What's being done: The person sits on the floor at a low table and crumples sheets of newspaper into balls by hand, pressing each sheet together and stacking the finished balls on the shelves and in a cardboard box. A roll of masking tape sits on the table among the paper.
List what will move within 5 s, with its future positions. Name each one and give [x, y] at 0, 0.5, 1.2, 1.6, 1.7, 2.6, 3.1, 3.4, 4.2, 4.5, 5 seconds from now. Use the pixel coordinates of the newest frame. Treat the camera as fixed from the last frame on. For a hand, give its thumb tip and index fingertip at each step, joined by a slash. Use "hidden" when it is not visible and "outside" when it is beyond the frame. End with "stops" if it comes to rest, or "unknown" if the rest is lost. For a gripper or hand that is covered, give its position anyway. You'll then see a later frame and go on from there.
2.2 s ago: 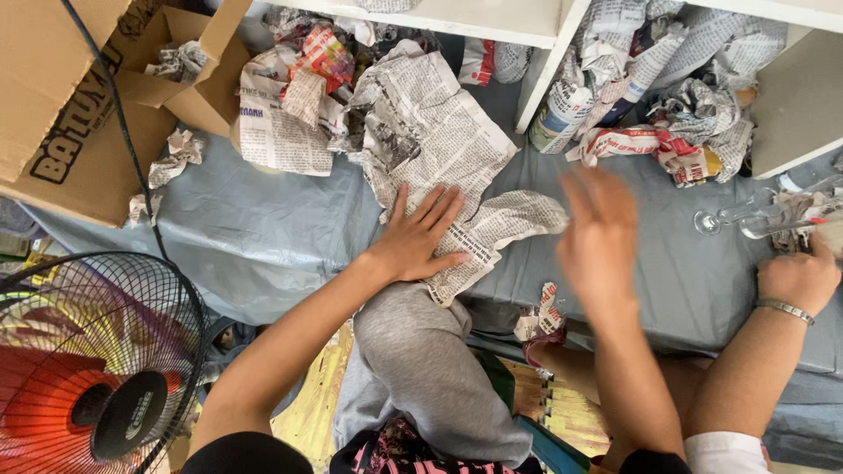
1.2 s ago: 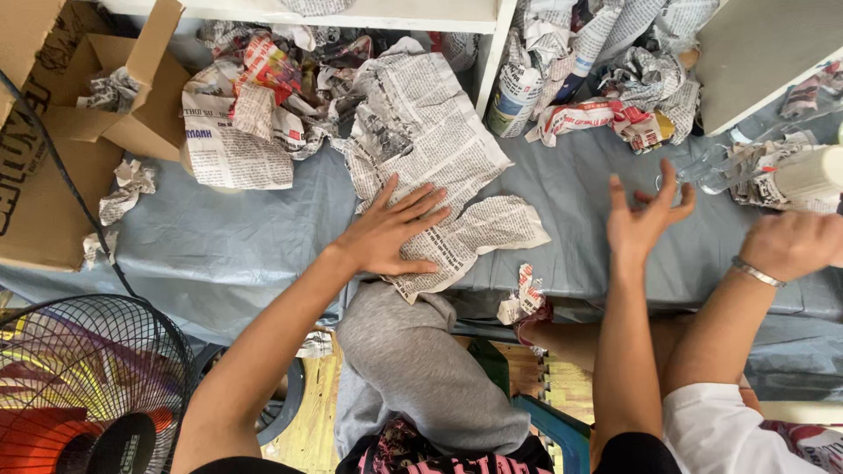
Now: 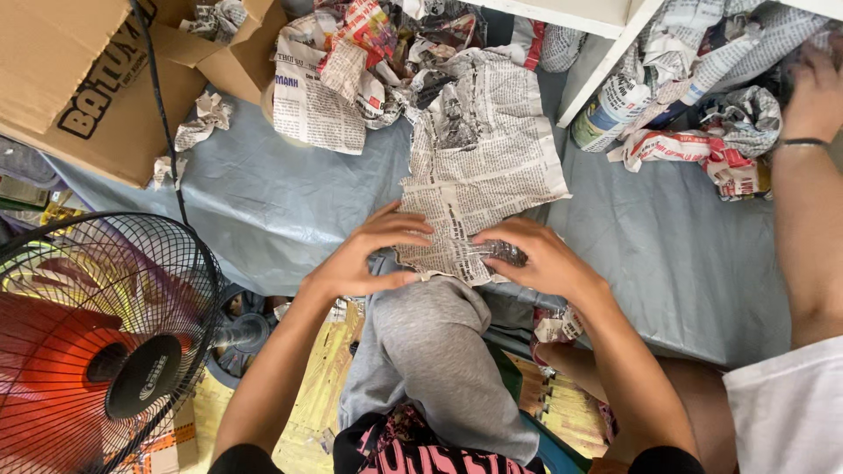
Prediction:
large black-and-white newspaper sheet: [481, 158] [485, 156] [486, 159] [482, 151] [481, 151] [479, 136] [475, 131] [477, 133] [477, 132] [483, 134] [482, 127]
clear stemmed glass: [495, 250] [477, 246] hidden hidden hidden hidden hidden hidden hidden hidden hidden
left hand: [414, 279]/[429, 248] [447, 242]/[439, 234] [463, 215]/[458, 204] [455, 242]/[448, 214] [455, 232]/[451, 213] [470, 228]/[464, 198] [467, 207]/[459, 191] [462, 196]/[463, 181] [465, 166]/[462, 166] [467, 161]/[458, 168] [469, 156]/[462, 161]
right hand: [489, 266]/[475, 241] [481, 262]/[469, 238] [547, 250]/[541, 238] [515, 214]/[507, 199] [509, 209]/[502, 194] [492, 203]/[487, 187] [504, 217]/[513, 181] [515, 206]/[518, 196] [491, 177]/[503, 157] [503, 184]/[525, 180] [471, 198]/[469, 169]

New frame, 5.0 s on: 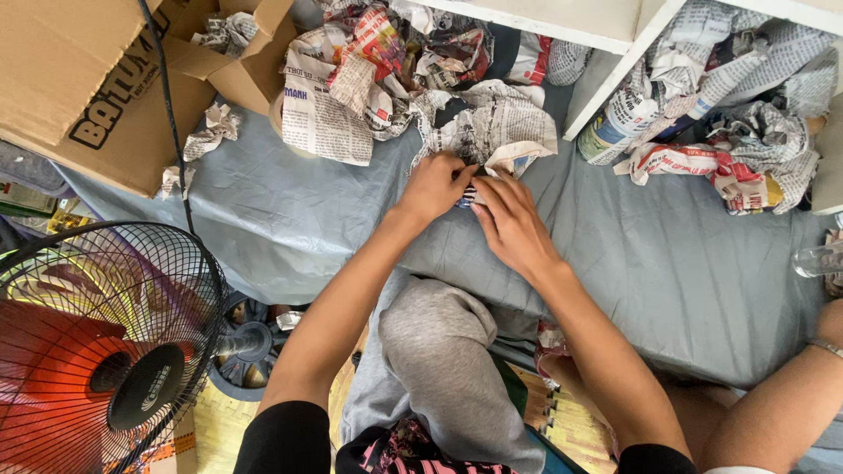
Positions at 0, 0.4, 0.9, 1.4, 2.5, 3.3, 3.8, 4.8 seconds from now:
large black-and-white newspaper sheet: [487, 138] [486, 142] [493, 155] [488, 159] [498, 160] [475, 157] [465, 162] [446, 167]
left hand: [474, 167]/[466, 171] [481, 160]/[468, 166] [460, 216]/[469, 197] [471, 184]/[469, 179] [485, 168]/[494, 174] [489, 162]/[486, 156] [480, 156]/[483, 152] [449, 132]/[446, 168]
right hand: [476, 209]/[474, 180] [475, 214]/[477, 179] [479, 208]/[481, 187] [491, 187]/[489, 184] [490, 192]/[500, 172] [480, 198]/[502, 172] [468, 206]/[488, 180] [465, 239]/[509, 164]

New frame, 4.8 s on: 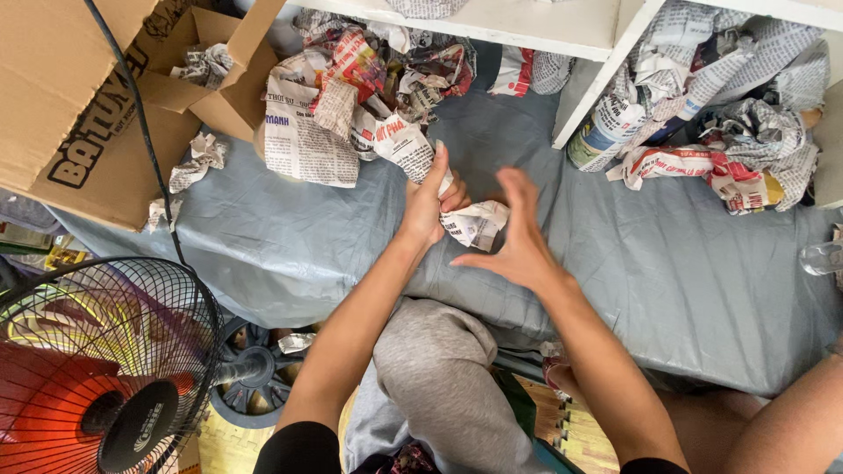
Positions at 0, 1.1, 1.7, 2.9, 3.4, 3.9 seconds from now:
large black-and-white newspaper sheet: [437, 182] [491, 197] [486, 195] [478, 198] [472, 191] [472, 190]
left hand: [438, 147]/[438, 182] [505, 220]/[502, 205] [498, 218]/[481, 166] [490, 207]/[487, 172] [495, 200]/[487, 173] [483, 204]/[484, 161]
right hand: [461, 253]/[500, 176] [521, 222]/[524, 208] [472, 224]/[493, 209] [473, 212]/[481, 198] [473, 206]/[473, 194] [478, 197]/[479, 182]

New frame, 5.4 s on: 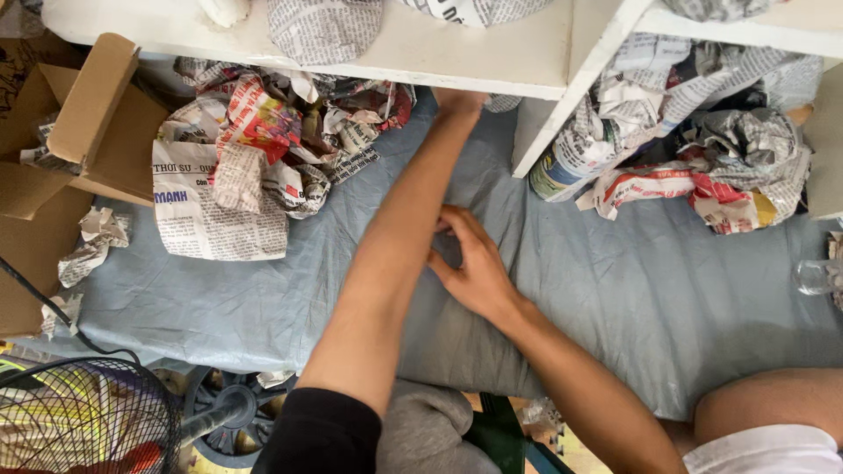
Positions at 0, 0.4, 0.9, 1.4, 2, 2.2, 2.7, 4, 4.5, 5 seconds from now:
small crumpled red-and-white newspaper wad: hidden hidden [371, 102] [424, 171] [450, 164] [466, 159] [452, 139] hidden hidden hidden
crumpled newspaper with pink picture: [379, 108] [379, 108] [379, 108] [379, 108] [386, 105] [369, 101] [344, 104] [372, 105] stops
gray newspaper-wrapped bundle: [748, 149] [748, 149] [748, 149] [748, 149] [748, 149] [748, 149] [748, 149] [748, 149] [719, 136] [718, 141]
left hand: [483, 37]/[473, 18] [463, 121]/[452, 95] [404, 140]/[392, 98] [430, 188]/[420, 181] [402, 160]/[400, 113] [369, 127]/[373, 115] [339, 110]/[336, 95] [392, 157]/[394, 117] [402, 162]/[416, 138] [431, 199]/[445, 188]
right hand: [425, 254]/[431, 214] [439, 227]/[446, 206] [440, 228]/[445, 214] [448, 219]/[468, 175] [462, 201]/[466, 193] [475, 191]/[477, 183] [455, 184]/[454, 168] [491, 232]/[491, 218] [688, 167]/[701, 132] [596, 196]/[665, 148]

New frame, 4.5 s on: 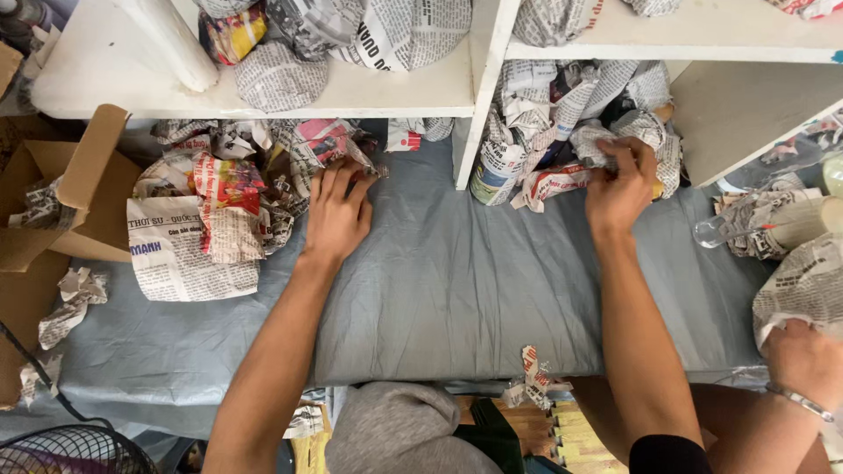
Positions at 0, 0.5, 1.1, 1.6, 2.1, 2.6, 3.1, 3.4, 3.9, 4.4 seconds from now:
newspaper piece with blue headline: [187, 257] [187, 257] [187, 257] [187, 257] [187, 257] [187, 257] [314, 221] [302, 240] [283, 346] [261, 319]
newspaper scrap with red text: [230, 230] [230, 230] [230, 230] [230, 230] [230, 230] [230, 230] [230, 230] [230, 230] [294, 209] [285, 206]
left hand: [362, 200]/[372, 176] [394, 227]/[405, 216] [389, 218]/[397, 213] [393, 226]/[401, 216] [372, 196]/[375, 176] [233, 250]/[179, 232] [344, 273]/[345, 243] [358, 295]/[343, 264] [290, 349]/[256, 336] [242, 306]/[206, 293]
right hand: [604, 170]/[605, 140] [536, 204]/[580, 156] [544, 218]/[601, 160] [525, 207]/[541, 178] [539, 206]/[545, 188] [404, 280]/[389, 254] [378, 201]/[360, 190] [401, 202]/[370, 173] [337, 231]/[332, 208] [320, 269]/[304, 232]

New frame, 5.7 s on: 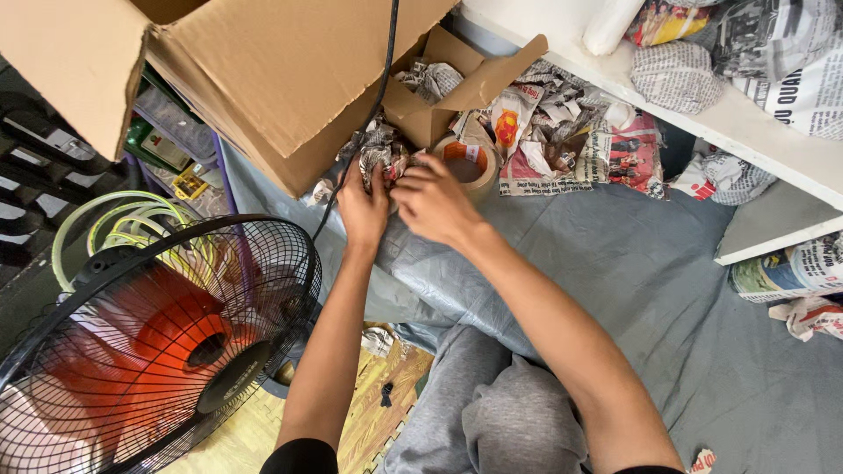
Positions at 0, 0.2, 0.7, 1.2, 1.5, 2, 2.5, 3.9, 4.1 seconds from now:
newspaper piece with blue headline: [369, 155] [368, 156] [386, 156] [378, 174] stops
newspaper scrap with red text: [394, 165] [407, 169] [413, 160] stops
torn newspaper sheet with blue patch: [543, 169] [543, 169] [511, 131] [545, 214] [569, 242] [573, 217] [558, 188] [582, 278] [580, 301]
left hand: [377, 167]/[362, 154] [375, 168]/[360, 152] [407, 172]/[366, 134] [463, 226]/[454, 192] [551, 296]/[566, 212] [521, 212]/[528, 196] [506, 112]/[507, 128] [571, 280]/[591, 241] [572, 314]/[582, 276]
right hand: [402, 203]/[403, 194] [452, 150]/[456, 142] [495, 137]/[504, 116] [583, 220]/[587, 194] [591, 233]/[584, 216] [600, 231]/[615, 207] [610, 226]/[633, 208] [601, 337]/[608, 323] [607, 352]/[624, 341]

